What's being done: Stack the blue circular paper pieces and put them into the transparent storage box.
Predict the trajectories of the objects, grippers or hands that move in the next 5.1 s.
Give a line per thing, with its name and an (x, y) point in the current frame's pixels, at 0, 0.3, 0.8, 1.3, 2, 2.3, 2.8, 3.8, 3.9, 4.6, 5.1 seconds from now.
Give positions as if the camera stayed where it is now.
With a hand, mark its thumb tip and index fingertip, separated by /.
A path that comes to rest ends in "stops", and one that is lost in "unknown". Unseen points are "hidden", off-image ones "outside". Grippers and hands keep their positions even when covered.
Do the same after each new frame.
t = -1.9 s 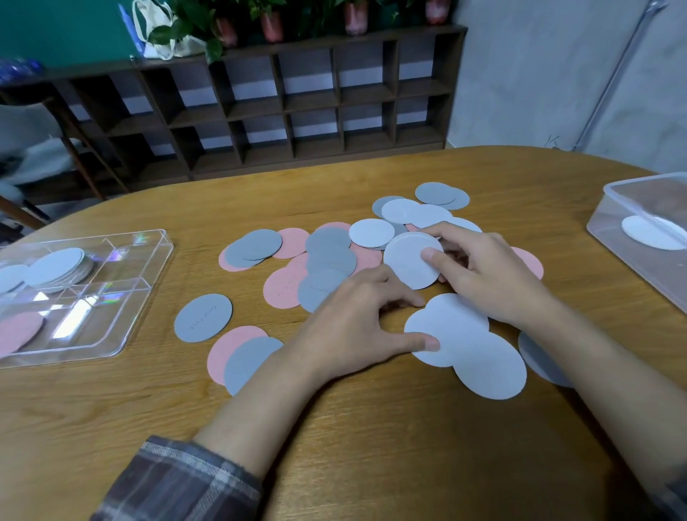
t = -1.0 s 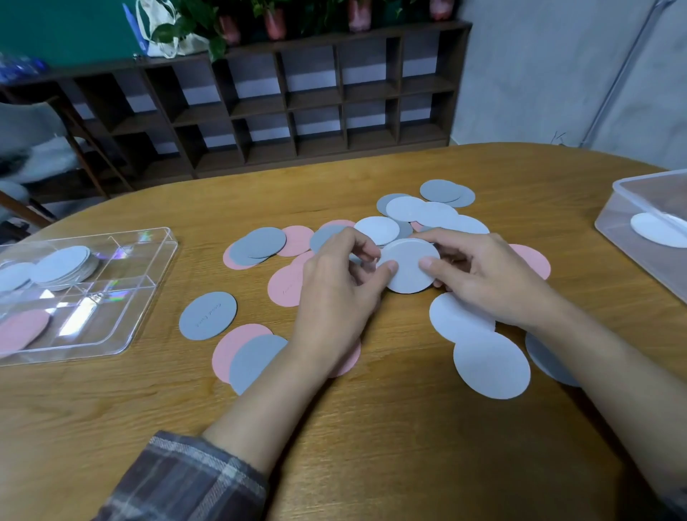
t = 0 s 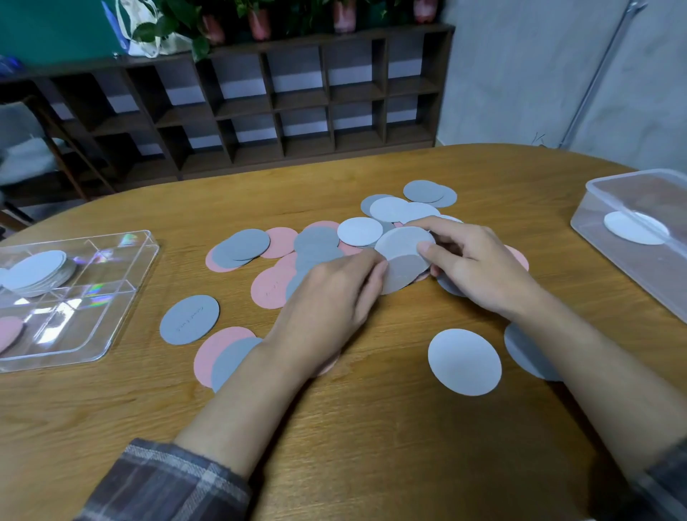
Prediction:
stack of pale blue-white paper circles: (406, 245) (403, 255) (393, 262) (398, 257) (403, 247) (398, 260) (392, 263) (421, 247) (420, 248) (408, 260) (410, 255)
pale blue-white paper circle: (399, 273) (382, 270) (390, 268) hidden hidden hidden hidden hidden hidden hidden hidden
pale blue-white paper circle: (465, 362) (465, 362) (465, 362) (458, 357) (417, 293) (393, 267) (390, 266) hidden hidden hidden hidden
pale blue-white paper circle: (360, 231) (360, 231) (360, 231) (360, 231) (360, 231) (360, 231) (360, 231) (369, 241) (370, 239) (394, 245) (409, 257)
left hand: (380, 263)/(374, 276) (374, 266)/(362, 265) (383, 263)/(354, 279) (447, 369)/(449, 316) (394, 284)/(391, 276) (367, 263)/(365, 243) (372, 260)/(371, 254) (366, 248)/(364, 251) (359, 240)/(361, 251) (376, 241)/(383, 246) (393, 248)/(394, 245)
right hand: (423, 243)/(399, 233) (418, 243)/(390, 236) (406, 256)/(386, 235) (412, 252)/(395, 233) (415, 241)/(393, 232) (418, 240)/(390, 232) (406, 256)/(389, 227) (434, 239)/(418, 231) (433, 239)/(416, 229) (427, 234)/(398, 216) (418, 252)/(404, 237)

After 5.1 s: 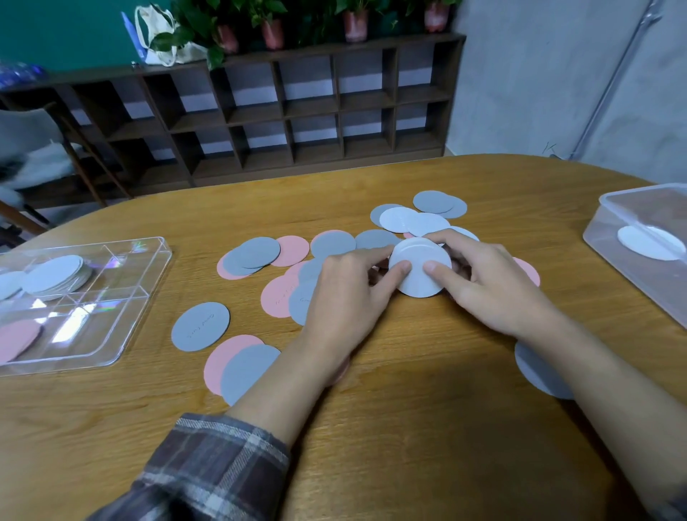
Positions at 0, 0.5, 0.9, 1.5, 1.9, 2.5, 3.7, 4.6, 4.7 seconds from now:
stack of pale blue-white paper circles: (420, 267) (521, 244) (520, 247) (500, 244) (485, 252) (497, 248) (491, 262) (502, 255) (503, 255)
pale blue-white paper circle: (428, 223) (428, 223) (431, 224) (465, 256) (480, 257) hidden hidden hidden hidden
pale blue-white paper circle: (463, 233) (463, 233) (463, 233) hidden hidden (438, 243) (491, 262) hidden hidden
left hand: (403, 260)/(403, 256) (442, 260)/(434, 237) (462, 261)/(454, 243) (451, 242)/(453, 241) (464, 246)/(456, 242) (441, 242)/(426, 242) (474, 256)/(468, 241) (426, 233)/(411, 213) (422, 230)/(406, 214)
right hand: (428, 265)/(414, 249) (529, 240)/(519, 223) (531, 244)/(523, 224) (514, 242)/(493, 222) (498, 249)/(483, 220) (511, 244)/(500, 225) (503, 260)/(494, 222) (516, 251)/(502, 226) (514, 251)/(502, 226)

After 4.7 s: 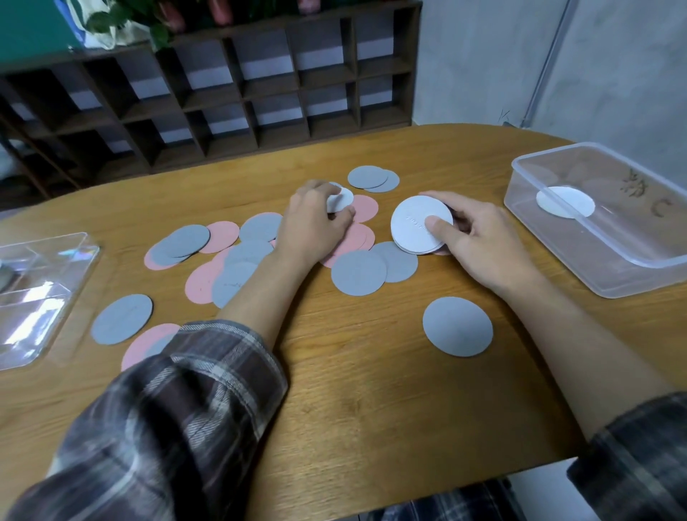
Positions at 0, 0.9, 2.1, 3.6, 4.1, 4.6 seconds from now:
stack of pale blue-white paper circles: (421, 224) (422, 223) (419, 244) outside outside outside
pale blue-white paper circle: (340, 199) (363, 219) (420, 252) hidden hidden hidden
left hand: (349, 206)/(336, 191) (341, 195)/(344, 211) (397, 252)/(397, 241) outside outside outside
right hand: (430, 220)/(418, 196) (434, 217)/(424, 188) (431, 248)/(421, 227) outside outside outside

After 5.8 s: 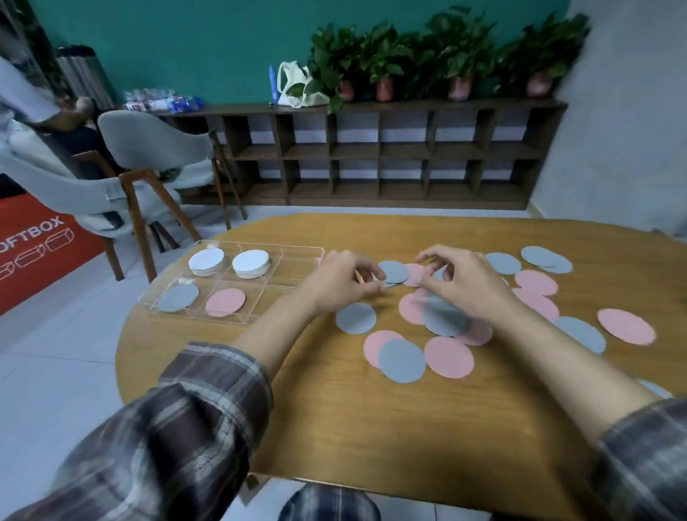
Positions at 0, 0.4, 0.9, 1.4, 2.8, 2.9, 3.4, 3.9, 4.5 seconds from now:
stack of grey-blue paper circles: (444, 317) (444, 318) (447, 311) (451, 307) (438, 307) (442, 309) (446, 307) (448, 310) (448, 303)
grey-blue paper circle: (355, 318) (355, 318) (355, 318) (359, 320) (438, 305) (442, 307) hidden hidden hidden
grey-blue paper circle: (401, 360) (401, 360) (401, 360) (401, 360) (401, 360) (401, 360) (403, 360) (428, 312) hidden
left hand: (385, 287)/(381, 282) (449, 330)/(436, 297) (438, 301)/(436, 294) (387, 317)/(386, 294) (439, 294)/(418, 293) (437, 300)/(414, 299) (415, 360)/(419, 342) (428, 305)/(417, 296) (404, 294)/(395, 271)
right hand: (419, 280)/(415, 265) (460, 302)/(456, 286) (451, 306)/(447, 297) (456, 302)/(455, 303) (451, 299)/(443, 300) (452, 301)/(444, 300) (456, 300)/(447, 297) (459, 299)/(441, 296) (460, 296)/(449, 291)

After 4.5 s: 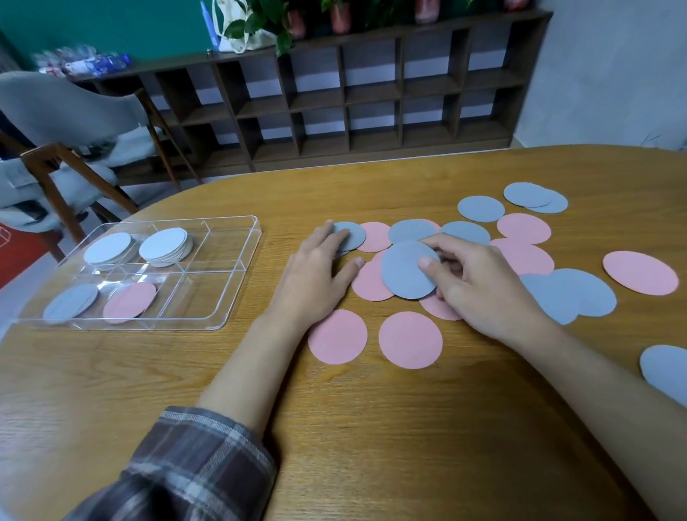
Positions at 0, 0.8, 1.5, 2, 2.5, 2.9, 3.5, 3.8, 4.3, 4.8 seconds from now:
stack of grey-blue paper circles: (410, 270) (422, 261) (418, 265) (419, 264) (413, 273) (415, 267) (492, 251) (487, 247) (475, 252) (484, 247)
grey-blue paper circle: (347, 235) (374, 254) hidden hidden hidden hidden hidden hidden hidden hidden
grey-blue paper circle: hidden hidden (343, 260) (350, 243) (396, 263) (414, 264) hidden hidden hidden hidden
grey-blue paper circle: hidden hidden hidden hidden hidden hidden (423, 268) (417, 273) (437, 259) (464, 246)
left hand: (359, 262)/(347, 235) (354, 234)/(361, 244) (360, 268)/(344, 245) (338, 236)/(342, 251) (376, 251)/(373, 257) (397, 259)/(387, 265) (419, 256)/(408, 225) (418, 264)/(411, 241) (431, 244)/(422, 243) (456, 256)/(439, 241)
right hand: (424, 259)/(410, 254) (436, 250)/(425, 229) (433, 254)/(421, 236) (435, 253)/(423, 237) (432, 252)/(408, 243) (426, 261)/(414, 242) (510, 247)/(492, 233) (505, 241)/(489, 229) (494, 244)/(468, 222) (497, 241)/(480, 225)

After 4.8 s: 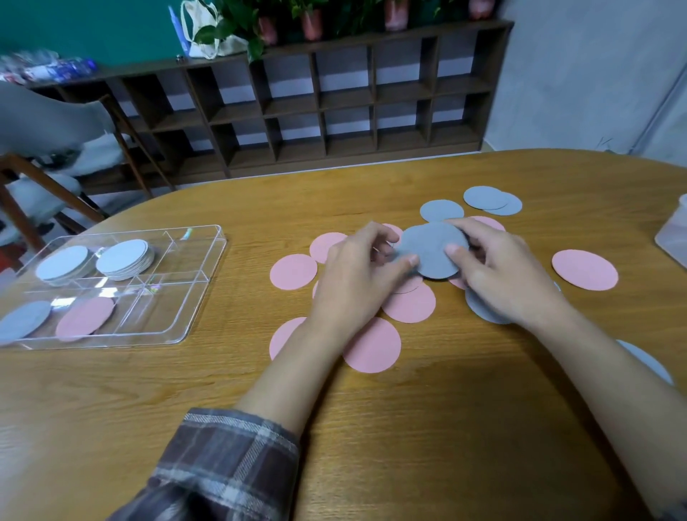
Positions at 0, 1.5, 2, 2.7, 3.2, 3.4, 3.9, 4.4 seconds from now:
stack of grey-blue paper circles: (440, 250) (438, 250) (438, 252) (436, 253) (432, 250) (431, 249) (415, 256) (469, 231)
grey-blue paper circle: hidden (376, 248) (366, 251) (364, 242) (415, 268) (421, 256) (412, 257) hidden
left hand: (413, 259)/(396, 246) (391, 262)/(375, 234) (371, 258)/(360, 240) (368, 234)/(362, 251) (430, 263)/(429, 261) (412, 263)/(422, 255) (407, 253)/(397, 240) (425, 275)/(419, 237)
right hand: (452, 244)/(436, 228) (449, 244)/(437, 228) (449, 243)/(438, 226) (447, 243)/(438, 210) (450, 240)/(428, 220) (448, 233)/(422, 221) (427, 255)/(420, 210) (486, 229)/(476, 213)

